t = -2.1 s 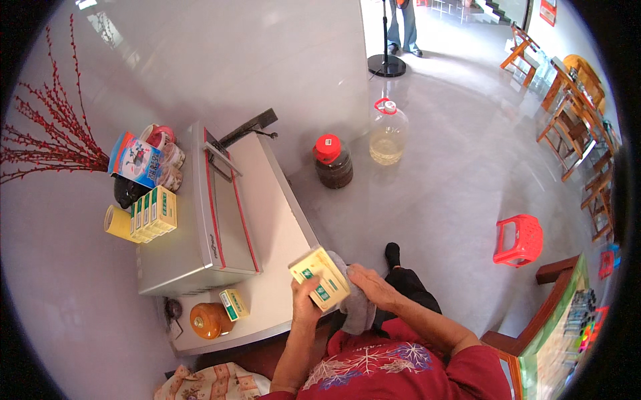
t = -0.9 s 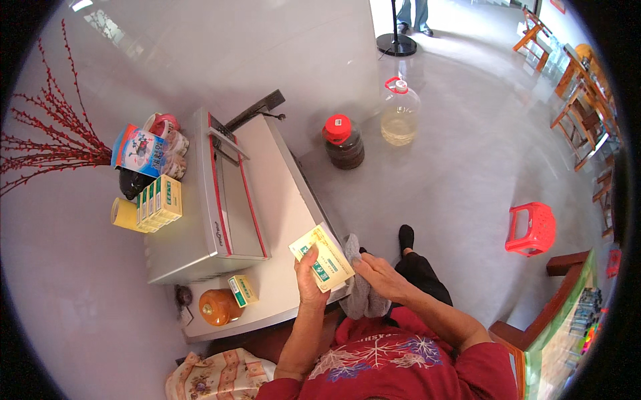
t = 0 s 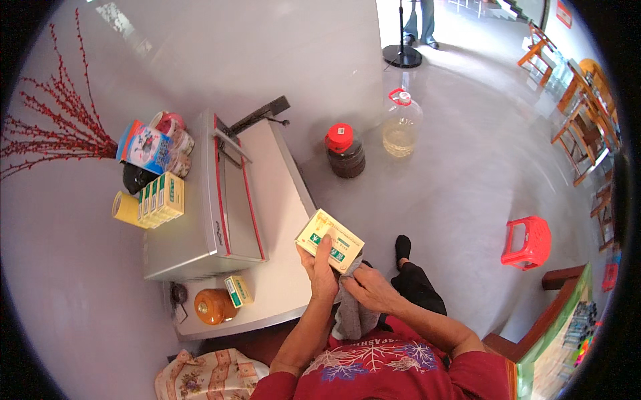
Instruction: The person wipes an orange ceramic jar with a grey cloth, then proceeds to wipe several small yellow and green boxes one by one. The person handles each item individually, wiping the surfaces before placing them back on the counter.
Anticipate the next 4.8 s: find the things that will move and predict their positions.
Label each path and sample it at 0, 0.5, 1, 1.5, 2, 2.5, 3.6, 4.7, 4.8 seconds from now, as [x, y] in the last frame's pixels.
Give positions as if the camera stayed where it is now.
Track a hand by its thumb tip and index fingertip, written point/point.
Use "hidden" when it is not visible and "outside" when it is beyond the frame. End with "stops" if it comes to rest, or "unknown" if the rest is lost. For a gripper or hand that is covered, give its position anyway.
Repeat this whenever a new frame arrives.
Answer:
grey cloth: [353, 310] [336, 246] [349, 274] [389, 244] [344, 240] [380, 249] [369, 264] [354, 239] [351, 244]
small yellow and green box: [330, 242] [330, 251] [333, 257] [337, 263] [350, 279] [345, 259] [332, 256] [346, 268] [343, 274]
left hand: [323, 240]/[311, 230] [328, 249]/[327, 233] [363, 273]/[349, 249] [341, 262]/[332, 243] [345, 257]/[339, 237] [348, 260]/[339, 240] [330, 251]/[325, 237] [365, 282]/[339, 243] [366, 282]/[340, 244]
right hand: [346, 279]/[346, 272] [351, 273]/[350, 261] [345, 262]/[345, 250] [406, 202]/[407, 195] [356, 249]/[359, 215] [380, 243]/[374, 231] [367, 261]/[358, 249] [353, 246]/[349, 235] [352, 255]/[350, 237]

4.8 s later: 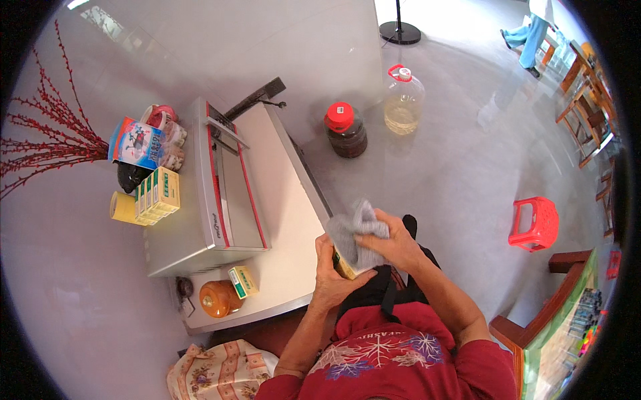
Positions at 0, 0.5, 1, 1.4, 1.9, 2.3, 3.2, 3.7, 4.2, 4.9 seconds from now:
grey cloth: [355, 232] [361, 230] [376, 227] [375, 228] [337, 240] [374, 216] [367, 234] [379, 246] [378, 251] [368, 252]
small yellow and green box: [348, 263] [341, 253] [340, 245] [338, 242] [344, 245] [348, 247] [343, 258] [256, 274] [249, 271] [251, 277]
left hand: [372, 271]/[343, 231] [357, 259]/[330, 224] [351, 265]/[317, 212] [351, 254]/[334, 236] [342, 256]/[341, 237] [356, 262]/[336, 237] [347, 271]/[331, 256] [267, 279]/[252, 281] [259, 277]/[244, 279] [217, 264]/[190, 272]
right hand: [356, 243]/[353, 223] [353, 231]/[346, 223] [371, 232]/[365, 215] [371, 233]/[370, 220] [354, 280]/[337, 248] [383, 214]/[373, 210] [371, 237]/[369, 229] [387, 242]/[383, 234] [385, 245]/[381, 239] [377, 247]/[373, 239]

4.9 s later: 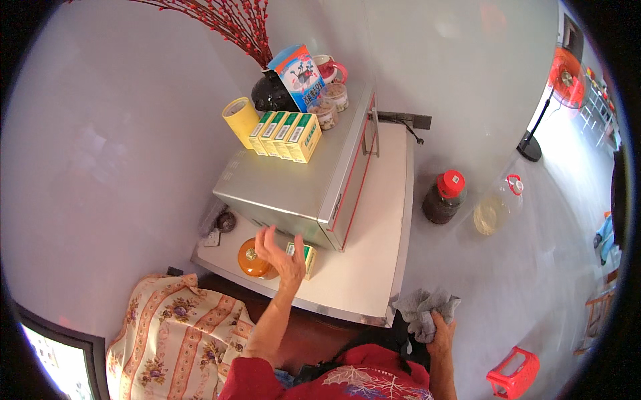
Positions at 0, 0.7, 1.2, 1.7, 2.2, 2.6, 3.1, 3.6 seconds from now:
grey cloth: [425, 310] [433, 312] [434, 314] [448, 277] [453, 274] [424, 303] [432, 314] [461, 322]
small yellow and green box: [303, 137] [311, 132] [323, 175] [383, 209] [420, 297] [421, 297] [423, 296] [441, 303]
left hand: [301, 235]/[273, 224] [315, 153]/[302, 129] [321, 191]/[295, 166] [378, 231]/[369, 205] [422, 308]/[422, 288] [415, 320]/[420, 300] [423, 317]/[429, 299] [429, 310]/[438, 291]
right hand: [435, 311]/[434, 302] [444, 314]/[443, 305] [444, 314]/[444, 305] [440, 291]/[454, 274] [437, 294]/[452, 275] [422, 313]/[435, 294] [423, 326]/[449, 296] [451, 324]/[454, 307]

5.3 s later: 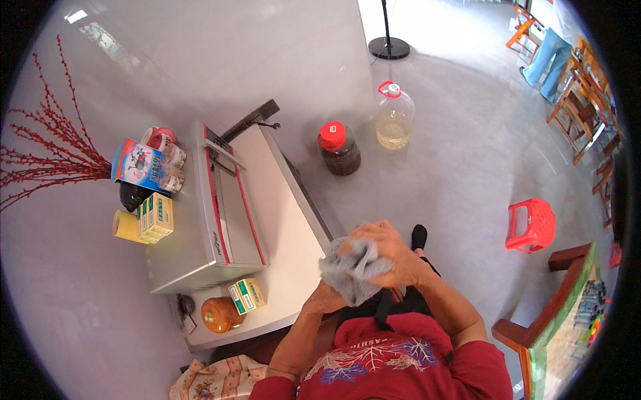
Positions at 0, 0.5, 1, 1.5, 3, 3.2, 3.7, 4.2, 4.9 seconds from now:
grey cloth: [353, 268] [357, 227] [366, 240] [347, 245] [336, 257] [359, 237] [356, 244] [361, 261] [329, 260]
small yellow and green box: hidden [347, 270] [339, 263] [321, 242] [310, 243] [330, 257] [341, 272] [327, 261] [315, 274]
left hand: [369, 286]/[364, 245] [360, 286]/[349, 254] [336, 267]/[331, 245] [329, 255]/[303, 229] [308, 247]/[314, 237] [317, 247]/[316, 234] [345, 271]/[320, 233] [343, 274]/[302, 233] [318, 264]/[329, 248]
right hand: [359, 276]/[347, 252] [357, 222]/[347, 223] [359, 237]/[348, 235] [342, 255]/[341, 235] [339, 270]/[340, 244] [355, 243]/[348, 238] [357, 241]/[344, 240] [366, 265]/[350, 247] [337, 263]/[331, 246]

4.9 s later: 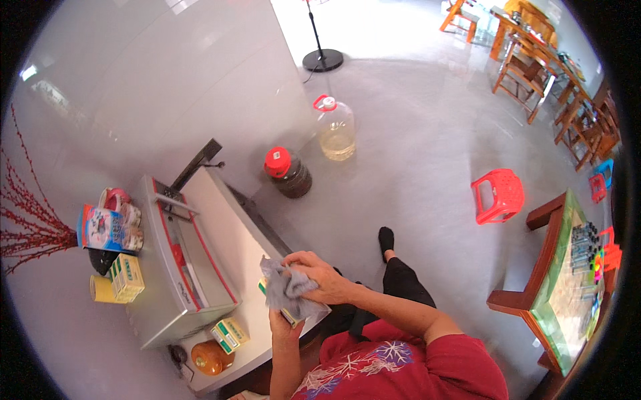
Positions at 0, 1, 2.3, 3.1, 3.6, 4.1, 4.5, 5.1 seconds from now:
grey cloth: [288, 288] [300, 292] [332, 274] [353, 290] [352, 291] [349, 293] [342, 296] [349, 289]
small yellow and green box: [280, 303] [315, 325] [311, 297] [253, 321] [238, 319] [239, 326] stops
left hand: [281, 293]/[288, 275] [320, 311]/[309, 284] [316, 296]/[311, 277] [260, 321]/[244, 322] [245, 320]/[228, 319] [209, 324]/[190, 333] [142, 282]/[120, 280] [146, 281]/[128, 281]
right hand: [297, 289]/[288, 274] [304, 289]/[298, 277] [328, 274]/[322, 262] [356, 284]/[356, 284] [359, 289]/[357, 285] [352, 288]/[352, 286] [345, 290]/[338, 287] [350, 287]/[344, 283]

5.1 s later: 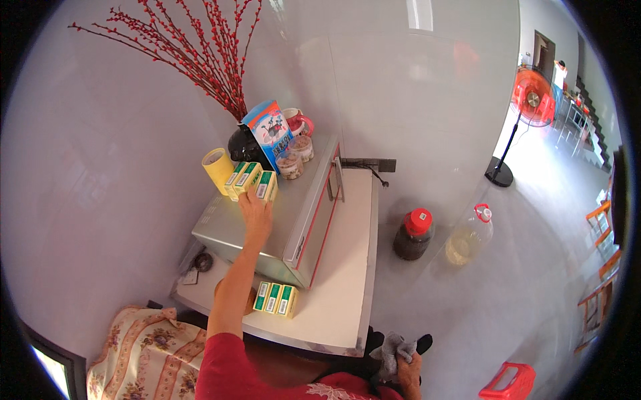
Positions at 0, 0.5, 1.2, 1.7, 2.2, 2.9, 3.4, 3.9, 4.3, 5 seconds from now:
grey cloth: [395, 354] [388, 356] [372, 306] [391, 312] [397, 317] [404, 323] [409, 317] [425, 316] [419, 321] [410, 315]
small yellow and green box: [265, 188] [272, 212] [410, 287] [399, 315] [386, 343] [389, 322] [392, 306] [388, 318] [391, 311] [380, 336]
left hand: [267, 203]/[253, 188] [277, 227]/[262, 214] [379, 322]/[376, 304] [388, 335]/[387, 316] [379, 350]/[387, 331] [387, 332]/[383, 313] [381, 313]/[381, 310] [374, 314]/[374, 307] [370, 302]/[380, 305] [379, 334]/[391, 319]
right hand: [398, 353]/[396, 347] [395, 354]/[394, 348] [375, 320]/[387, 304] [389, 323]/[400, 305] [398, 327]/[400, 308] [395, 332]/[402, 319] [387, 333]/[397, 323] [416, 320]/[427, 301] [403, 330]/[423, 313] [397, 329]/[410, 312]

